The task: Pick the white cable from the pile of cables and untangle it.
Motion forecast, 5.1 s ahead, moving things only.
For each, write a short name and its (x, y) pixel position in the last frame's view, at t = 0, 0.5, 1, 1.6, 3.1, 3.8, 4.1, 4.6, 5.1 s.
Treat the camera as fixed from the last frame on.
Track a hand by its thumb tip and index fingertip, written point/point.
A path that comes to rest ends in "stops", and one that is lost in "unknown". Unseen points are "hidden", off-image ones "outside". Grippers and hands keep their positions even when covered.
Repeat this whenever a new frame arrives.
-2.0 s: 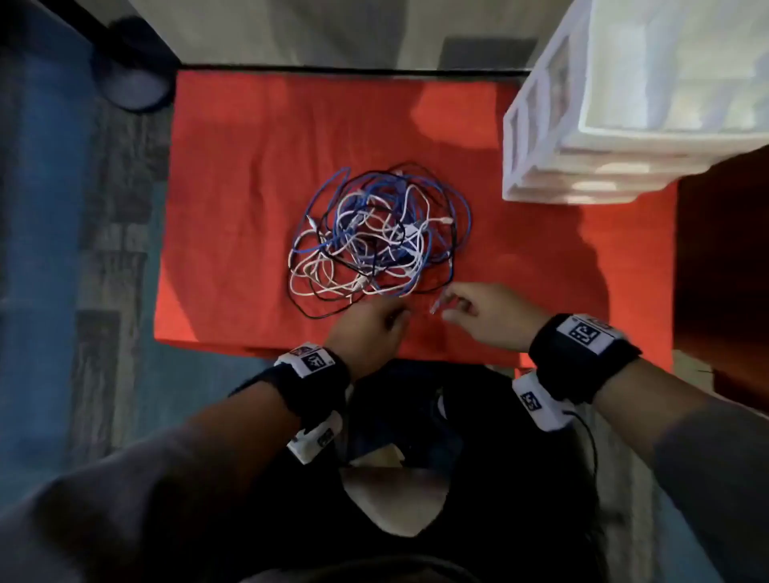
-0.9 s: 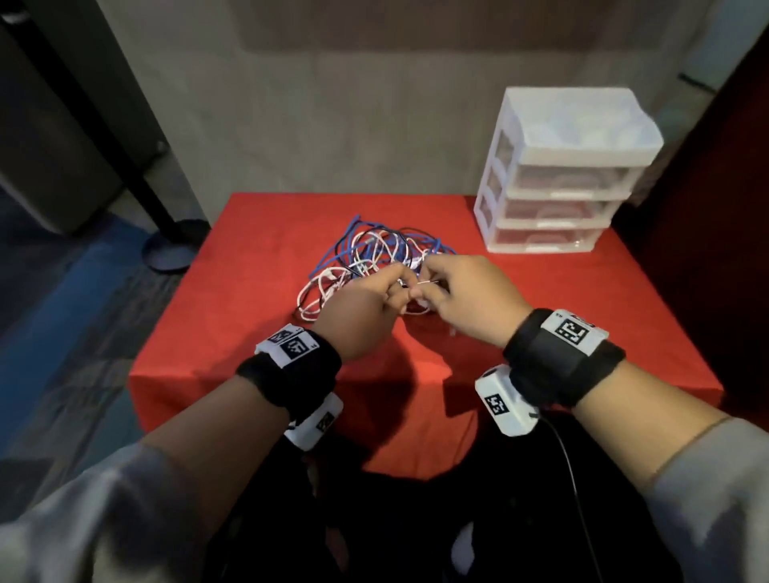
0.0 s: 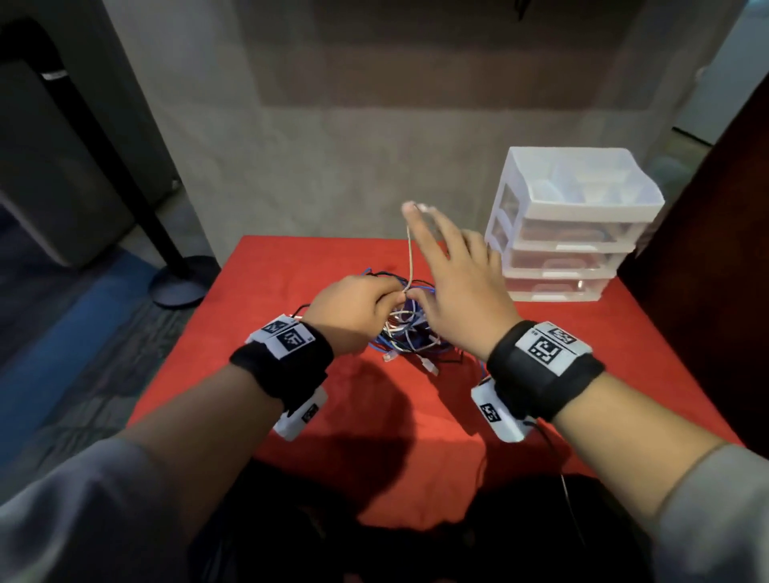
cream-white USB cable: (410, 264) (417, 248) (447, 244) (410, 201) (416, 278) (471, 211) (496, 177) (538, 166) (503, 355)
left hand: (402, 294)/(392, 304) (397, 271)/(378, 285) (358, 288)/(347, 303) (354, 193)/(352, 215) (408, 253)/(389, 267) (381, 271)/(378, 266) (349, 251)/(336, 256) (335, 251)/(335, 243) (354, 265)/(349, 272)
right hand: (414, 297)/(416, 213) (448, 227)/(448, 233) (527, 264)/(523, 271) (429, 295)/(426, 295) (413, 266)/(414, 256) (480, 210)/(475, 228) (507, 177)/(501, 195) (565, 168)/(546, 181) (503, 332)/(504, 341)

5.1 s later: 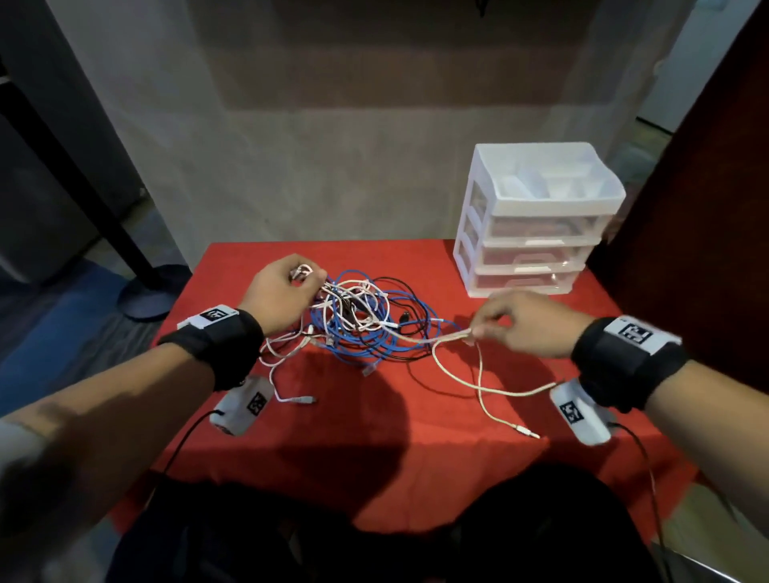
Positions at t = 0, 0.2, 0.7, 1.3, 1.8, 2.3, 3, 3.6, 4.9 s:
cream-white USB cable: (469, 361) (461, 402) (467, 361) (547, 314) (535, 340) (507, 348) stops
white USB cable: hidden hidden hidden hidden (338, 309) (338, 309) (354, 295) (383, 272) (364, 223)
left hand: (322, 272)/(318, 279) (326, 259)/(323, 266) (291, 268)/(293, 247) (358, 327)/(349, 304) (313, 304)/(314, 283) (260, 295)/(268, 298) (352, 286)/(352, 302) (318, 258)/(321, 274) (357, 223)/(348, 238)
right hand: (474, 332)/(476, 342) (461, 382)/(461, 393) (472, 346)/(474, 357) (566, 279)/(564, 291) (548, 328)/(543, 314) (486, 304)/(485, 307) (358, 289)/(338, 269) (446, 301)/(443, 274) (362, 235)/(364, 250)

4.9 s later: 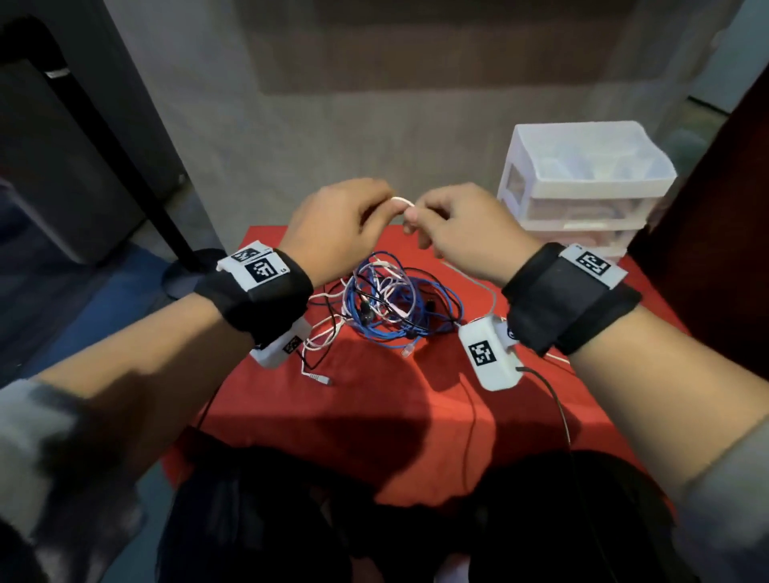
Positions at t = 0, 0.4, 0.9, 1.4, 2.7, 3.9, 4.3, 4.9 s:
white USB cable: (405, 203) (470, 122) (440, 271) (433, 298) (533, 253) (494, 276) stops
blue ethernet cable: (396, 304) (396, 304) (361, 298) stops
left hand: (401, 201)/(390, 216) (370, 249)/(356, 265) (374, 208)/(369, 222) (352, 276)/(343, 278) (431, 361)/(440, 348) (271, 279)/(288, 282) (296, 382)/(299, 372) (344, 337)/(333, 348)
right hand: (405, 213)/(406, 228) (520, 80)/(499, 100) (402, 218)/(420, 158) (418, 228)/(426, 251) (590, 199)/(591, 209) (398, 388)/(398, 364) (402, 387)/(399, 361) (385, 358)/(384, 348)

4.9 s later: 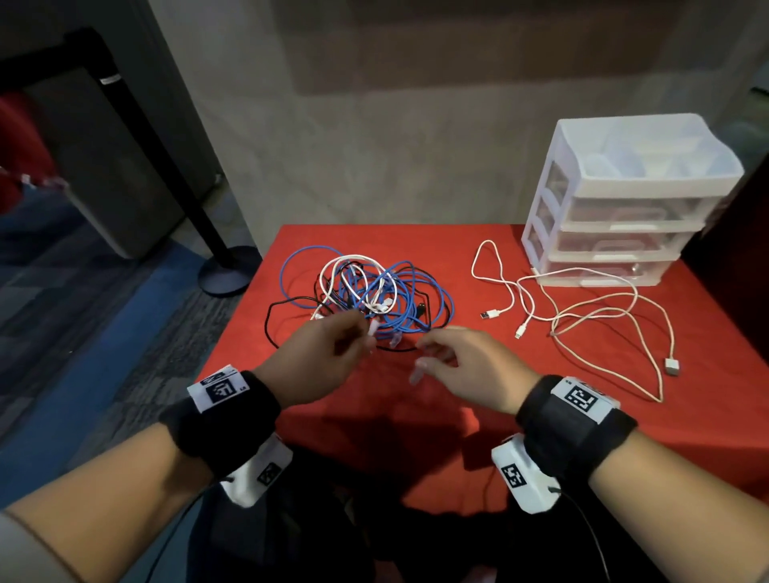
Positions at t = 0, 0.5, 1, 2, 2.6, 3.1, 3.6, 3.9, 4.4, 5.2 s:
white USB cable: (336, 295) (336, 295) (323, 327) (454, 259) (494, 224) (535, 291) (586, 242) (603, 282) (596, 311) (596, 311)
white USB cable: (363, 295) (378, 312) (380, 301) (380, 301) (380, 301) (380, 301) (380, 301) (380, 301) (370, 303) (339, 213)
black cable: (354, 315) (354, 315) (367, 345) (369, 353) stops
left hand: (374, 339)/(363, 349) (284, 238)/(288, 261) (308, 293)/(308, 303) (411, 269)/(422, 238) (327, 293)/(350, 269) (321, 316)/(334, 245) (408, 352)/(423, 338) (397, 356)/(406, 345) (335, 296)/(345, 297) (332, 193)/(330, 197)
right hand: (416, 361)/(415, 351) (414, 347)/(421, 362) (418, 365)/(421, 358) (399, 263)/(378, 271) (574, 167)/(539, 186) (535, 212)/(511, 240) (558, 150)/(559, 196) (619, 194)/(624, 227) (579, 284)/(589, 247) (465, 325)/(469, 316)

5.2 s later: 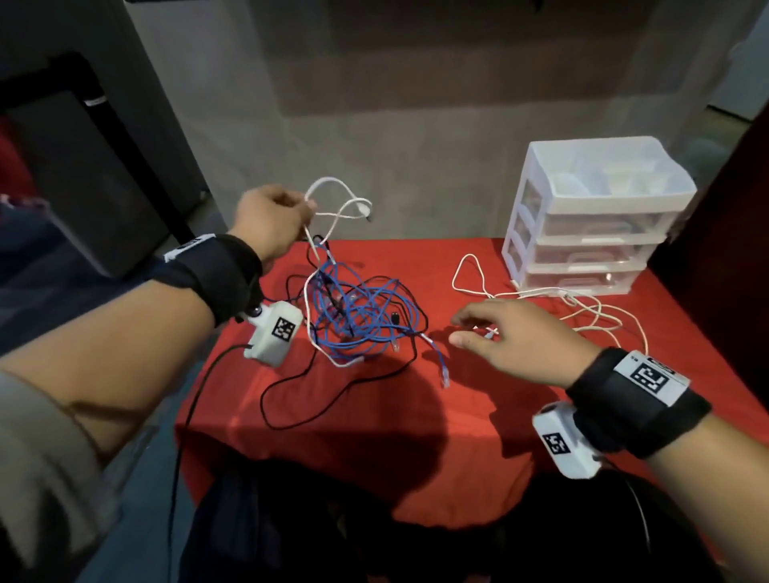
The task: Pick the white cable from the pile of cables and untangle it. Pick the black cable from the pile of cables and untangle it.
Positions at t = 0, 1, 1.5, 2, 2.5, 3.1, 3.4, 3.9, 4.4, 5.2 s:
white USB cable: (327, 234) (391, 291) (513, 129) (638, 145) (604, 311) (582, 313) stops
black cable: (348, 367) (348, 367) (348, 367) (348, 367) (348, 367) (348, 367) (348, 367) (348, 364) (416, 367) (343, 189)
left hand: (320, 213)/(318, 217) (371, 269)/(379, 228) (342, 305)/(333, 297) (327, 340)/(324, 306) (336, 316)/(341, 296) (344, 322)/(346, 310) (366, 326)/(366, 316) (360, 392)/(363, 369) (407, 372)/(419, 366) (227, 100)/(248, 125)
right hand: (449, 337)/(453, 328) (396, 271)/(386, 277) (618, 54)/(599, 62) (701, 45)/(678, 56) (605, 231)/(602, 251) (597, 300)/(604, 279) (533, 392)/(550, 397) (489, 373)/(517, 395) (405, 383)/(424, 388) (484, 304)/(490, 327)

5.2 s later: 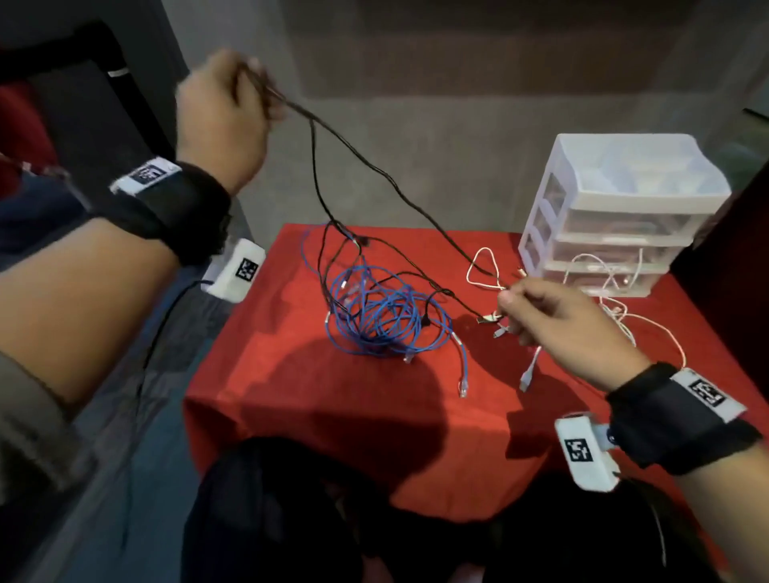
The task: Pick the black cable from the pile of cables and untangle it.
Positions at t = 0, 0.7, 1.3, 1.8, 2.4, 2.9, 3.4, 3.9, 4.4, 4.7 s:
black cable: (367, 168) (486, 339) (603, 256) (610, 245) (510, 254) (487, 251) (522, 249) (568, 156) (479, 130) (439, 181)
left hand: (253, 72)/(273, 98) (471, 334)/(488, 318) (363, 306)/(344, 255) (456, 311)/(440, 321) (368, 177)/(374, 195) (342, 147)/(368, 172) (498, 205)/(526, 210) (442, 261)/(424, 211) (362, 334)/(358, 288) (339, 346)/(334, 335)
right hand: (500, 296)/(506, 320) (448, 317)/(450, 316) (596, 230)/(578, 261) (620, 219)/(598, 252) (562, 270)/(565, 299) (529, 272)/(532, 298) (474, 235)/(471, 251) (514, 139)/(499, 158) (448, 134)/(448, 152) (451, 185)/(454, 190)

